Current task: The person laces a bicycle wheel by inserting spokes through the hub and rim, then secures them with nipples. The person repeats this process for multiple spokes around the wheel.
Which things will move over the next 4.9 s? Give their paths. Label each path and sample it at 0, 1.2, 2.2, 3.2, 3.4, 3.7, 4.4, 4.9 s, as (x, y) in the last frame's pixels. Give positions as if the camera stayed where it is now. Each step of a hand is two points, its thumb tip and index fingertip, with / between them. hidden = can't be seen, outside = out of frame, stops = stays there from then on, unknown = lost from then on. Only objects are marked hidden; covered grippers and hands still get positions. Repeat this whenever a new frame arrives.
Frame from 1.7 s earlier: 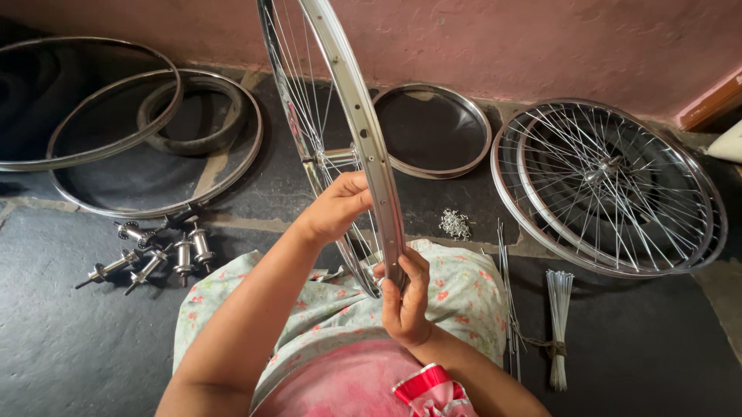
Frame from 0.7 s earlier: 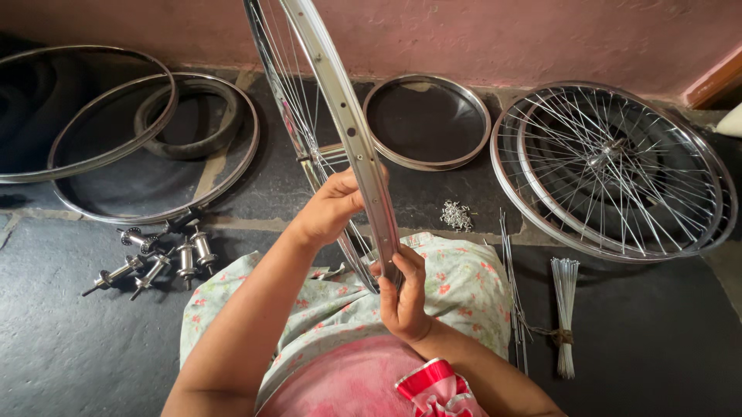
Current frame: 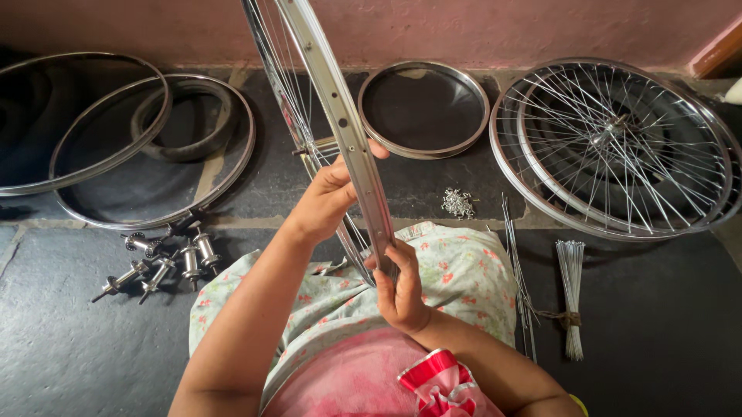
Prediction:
partly laced bicycle wheel: (325, 145) (307, 147) (342, 134) (315, 116) (313, 118) (315, 118) (332, 113) (321, 140)
thin steel spoke: hidden hidden (522, 266) (407, 130) (403, 133) (398, 137) (335, 131) (326, 132)
left hand: (366, 185)/(383, 176) (262, 245)/(214, 181) (251, 229)/(202, 158) (172, 168)/(144, 99) (165, 165)/(138, 99) (166, 168)/(144, 96) (221, 194)/(183, 117) (219, 135)/(230, 129)
right hand: (380, 272)/(389, 248) (375, 274)/(372, 265) (532, 275)/(534, 277) (452, 135)/(434, 132) (450, 137)/(432, 138) (444, 138)/(426, 139) (381, 144)/(369, 142) (344, 147)/(344, 136)

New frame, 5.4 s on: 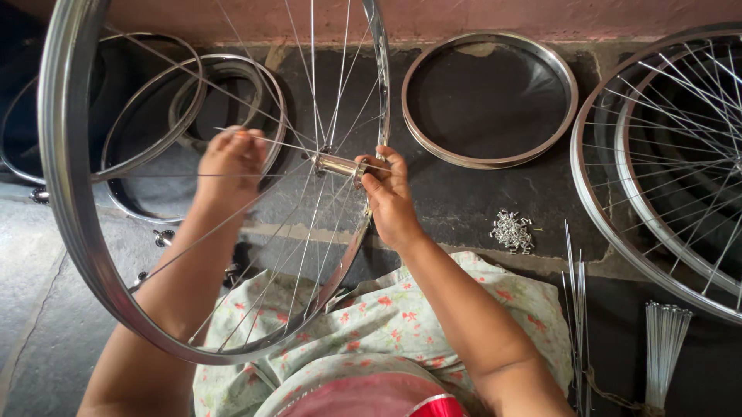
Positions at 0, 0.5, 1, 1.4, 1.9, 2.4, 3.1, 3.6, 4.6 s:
partly laced bicycle wheel: (337, 166) (336, 167) (326, 168) (323, 171) (327, 166) (329, 178) (330, 178) (331, 172) (315, 186)
thin steel spoke: (299, 148) (233, 101) (245, 75) (257, 90) hidden hidden hidden hidden hidden
left hand: (242, 130)/(241, 125) (166, 77)/(161, 70) (241, 6)/(193, 10) outside/(227, 7) (199, 69)/(223, 83) (137, 257)/(162, 186) (187, 300)/(205, 282) (148, 304)/(135, 287) (181, 301)/(167, 270)
right hand: (367, 177)/(375, 153) (362, 179)/(361, 153) (350, 187)/(348, 158) (346, 190)/(344, 160) (348, 186)/(347, 160) (357, 178)/(352, 176) (358, 181)/(351, 179) (517, 192)/(515, 187) (499, 212)/(497, 206)

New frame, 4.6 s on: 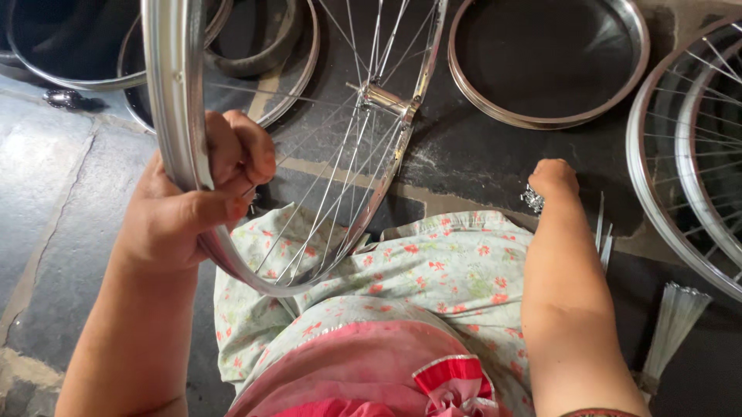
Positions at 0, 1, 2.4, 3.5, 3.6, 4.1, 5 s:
partly laced bicycle wheel: (388, 101) (376, 149) (326, 146) (318, 145) (318, 146) (322, 143) (307, 155)
small metal spoke nipple: hidden hidden (428, 302) (359, 264) (358, 265) hidden hidden
left hand: (236, 205)/(222, 172) (411, 262)/(408, 231) (373, 224)/(387, 216) (377, 217)/(387, 217) (375, 217)/(388, 217) (379, 211)/(394, 208) (380, 228)/(401, 225)
right hand: (533, 176)/(532, 169) (365, 333)/(364, 330) (438, 306)/(441, 304) (370, 267)/(356, 271) (372, 267)/(358, 271) (366, 267)/(355, 271) (384, 293)/(364, 283)

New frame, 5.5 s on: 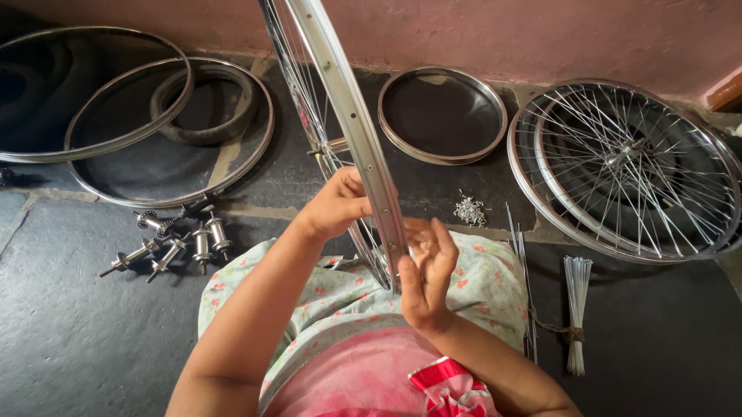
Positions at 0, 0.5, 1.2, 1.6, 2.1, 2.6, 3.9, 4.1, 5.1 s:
left hand: (377, 206)/(386, 203) (380, 206)/(390, 199) (389, 204)/(398, 210) (390, 202)/(397, 211) (383, 204)/(391, 207) (384, 214)/(387, 202) (326, 216)/(262, 159) (293, 199)/(240, 142) (284, 276)/(254, 232)
right hand: (403, 259)/(437, 220) (403, 262)/(428, 231) (406, 263)/(430, 233) (407, 263)/(428, 232) (399, 248)/(396, 235) (401, 257)/(406, 235) (298, 271)/(290, 247) (282, 293)/(268, 254) (523, 280)/(529, 278)

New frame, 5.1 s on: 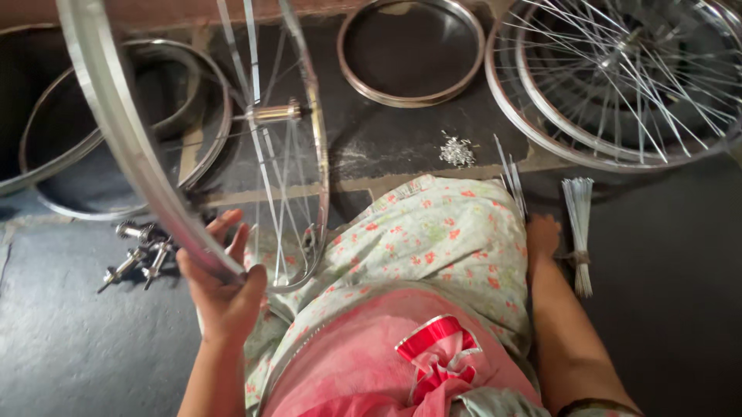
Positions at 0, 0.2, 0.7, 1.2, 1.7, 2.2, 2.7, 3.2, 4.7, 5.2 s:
partly laced bicycle wheel: (275, 112) (295, 110) (300, 97) (268, 79) (271, 82) (283, 78) (288, 77) (301, 91) (299, 112) (300, 112)
thin steel spoke: hidden hidden (536, 181) (415, 25) (373, 88) (378, 89) (378, 92) (290, 96) (203, 31) (220, 16)
left hand: (257, 268)/(207, 231) (260, 266)/(225, 227) (235, 245)/(190, 196) (182, 206)/(124, 148) (174, 217)/(114, 163) (190, 218)/(132, 159) (197, 218)/(140, 159) (251, 241)/(202, 189) outside outside
right hand: (521, 213)/(527, 210) (516, 212)/(523, 215) (542, 191)/(544, 185) (417, 86)/(413, 42) (426, 83)/(411, 85) (434, 84)/(418, 87) (431, 86)/(414, 90) (348, 99)/(336, 97) (328, 122)/(319, 98) (328, 122)/(319, 98)

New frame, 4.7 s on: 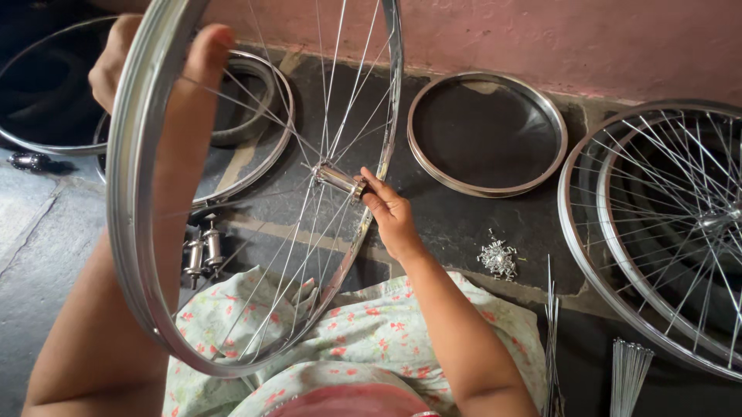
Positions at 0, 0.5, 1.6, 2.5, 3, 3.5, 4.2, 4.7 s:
partly laced bicycle wheel: (339, 178) (340, 179) (352, 183) (360, 182) (349, 179) (339, 200) (317, 217) (334, 210)
thin steel spoke: (246, 107) (276, 90) hidden hidden hidden hidden hidden hidden
small metal spoke nipple: hidden hidden hidden hidden hidden hidden (317, 411) (335, 413)
left hand: (230, 47)/(187, 39) (252, 21)/(261, 13) (217, 289)/(189, 220) (197, 330)/(175, 316) (201, 307)/(178, 301) (260, 303)/(244, 297) (342, 305)/(360, 296) (375, 299)/(383, 289)
right hand: (365, 196)/(364, 170) (365, 198)/(364, 171) (377, 193)/(371, 194) (506, 227)/(505, 221) (492, 219)/(487, 220) (435, 257)/(433, 258) outside/(327, 407) outside

